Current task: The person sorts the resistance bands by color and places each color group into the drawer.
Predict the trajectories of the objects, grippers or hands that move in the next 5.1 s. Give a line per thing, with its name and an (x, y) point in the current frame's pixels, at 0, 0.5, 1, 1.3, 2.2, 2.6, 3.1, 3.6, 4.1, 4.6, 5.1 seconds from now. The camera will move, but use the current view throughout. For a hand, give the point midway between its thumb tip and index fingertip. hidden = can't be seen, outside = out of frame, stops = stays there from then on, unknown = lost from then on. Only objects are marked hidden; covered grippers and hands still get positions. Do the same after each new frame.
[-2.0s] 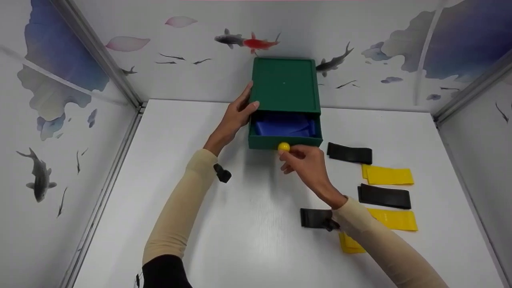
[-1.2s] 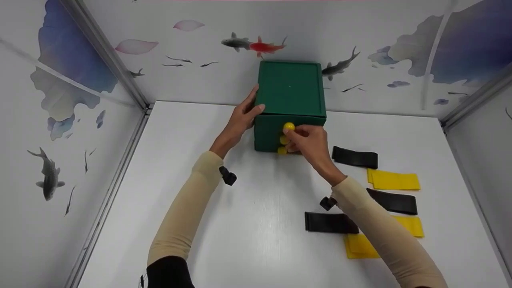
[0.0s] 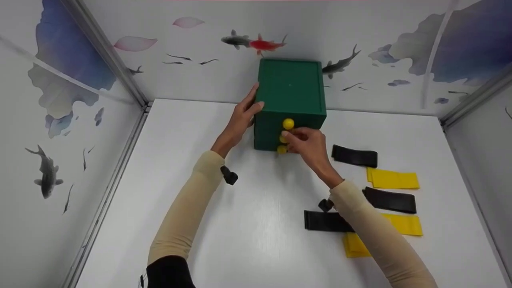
green middle drawer with yellow knob: (282, 134) (285, 135) (284, 136) (285, 138) (286, 155) (286, 158) stops
right hand: (288, 135) (287, 144) (285, 143) (283, 152) (285, 186) (285, 192) (284, 196) (293, 204) (326, 189) (366, 163) (374, 154)

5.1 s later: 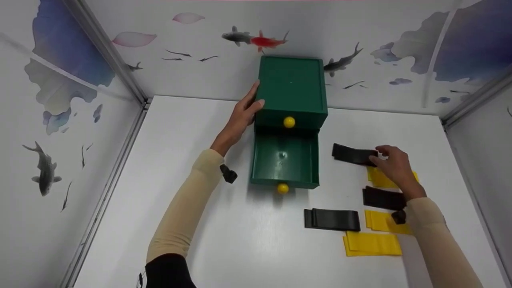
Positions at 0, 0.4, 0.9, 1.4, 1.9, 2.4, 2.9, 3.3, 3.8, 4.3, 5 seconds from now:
black resistance band: (355, 155) (355, 155) (355, 155) (356, 152) (363, 148) (361, 146) (353, 140) (336, 138) (294, 143) (281, 146) (283, 148)
right hand: (374, 153) (374, 154) (374, 158) (375, 153) (379, 150) (383, 145) (375, 138) (353, 134) (311, 139) (294, 140) (300, 140)

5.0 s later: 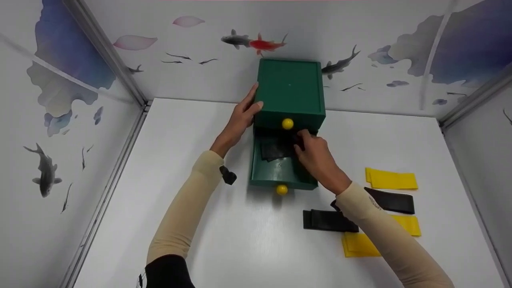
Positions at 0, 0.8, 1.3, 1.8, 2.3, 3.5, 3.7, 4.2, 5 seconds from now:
black resistance band: (330, 221) (330, 221) (330, 221) (330, 221) (330, 221) (330, 222) (330, 222) (330, 221) (346, 195)
right hand: (298, 142) (334, 147) (344, 176) (351, 200) (348, 213) (347, 221) (348, 221) (348, 219) (365, 193)

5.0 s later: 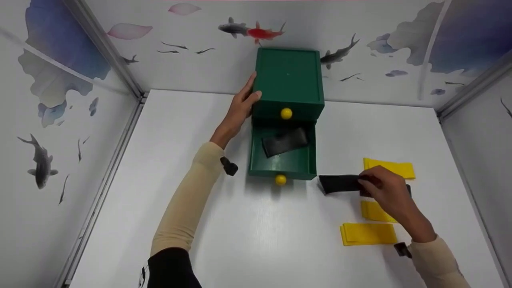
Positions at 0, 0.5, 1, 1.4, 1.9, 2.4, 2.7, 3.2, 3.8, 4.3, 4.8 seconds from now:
black resistance band: (344, 184) (358, 157) (346, 138) (326, 134) (285, 154) (280, 158) (282, 160) stops
right hand: (363, 182) (375, 155) (365, 134) (340, 130) (297, 149) (291, 152) (300, 151) (310, 148) (354, 151) (386, 164) (403, 177)

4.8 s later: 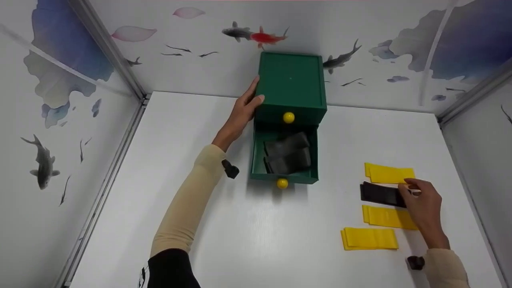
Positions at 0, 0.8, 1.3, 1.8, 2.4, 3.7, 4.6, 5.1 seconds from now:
black resistance band: (385, 194) (388, 195) (388, 195) (387, 196) (390, 196) (369, 139) (303, 136) (279, 144)
right hand: (404, 182) (410, 195) (409, 196) (408, 197) (408, 189) (383, 134) (319, 128) (293, 135)

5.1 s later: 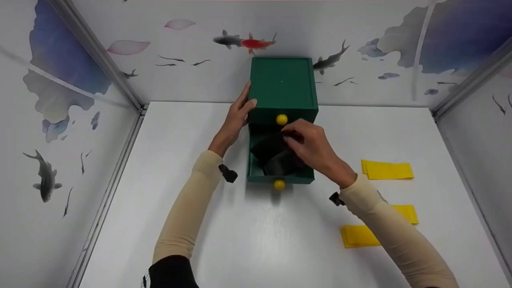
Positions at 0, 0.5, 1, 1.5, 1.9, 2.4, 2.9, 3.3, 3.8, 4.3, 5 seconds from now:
green middle drawer with yellow knob: (280, 155) (280, 155) (280, 155) (280, 155) (280, 155) (280, 155) (280, 155) (280, 155) (280, 155) (280, 154) (281, 144)
right hand: (286, 137) (291, 139) (297, 136) (318, 143) (326, 166) (319, 188) (302, 197) (291, 195) (281, 192) (280, 189) (281, 165)

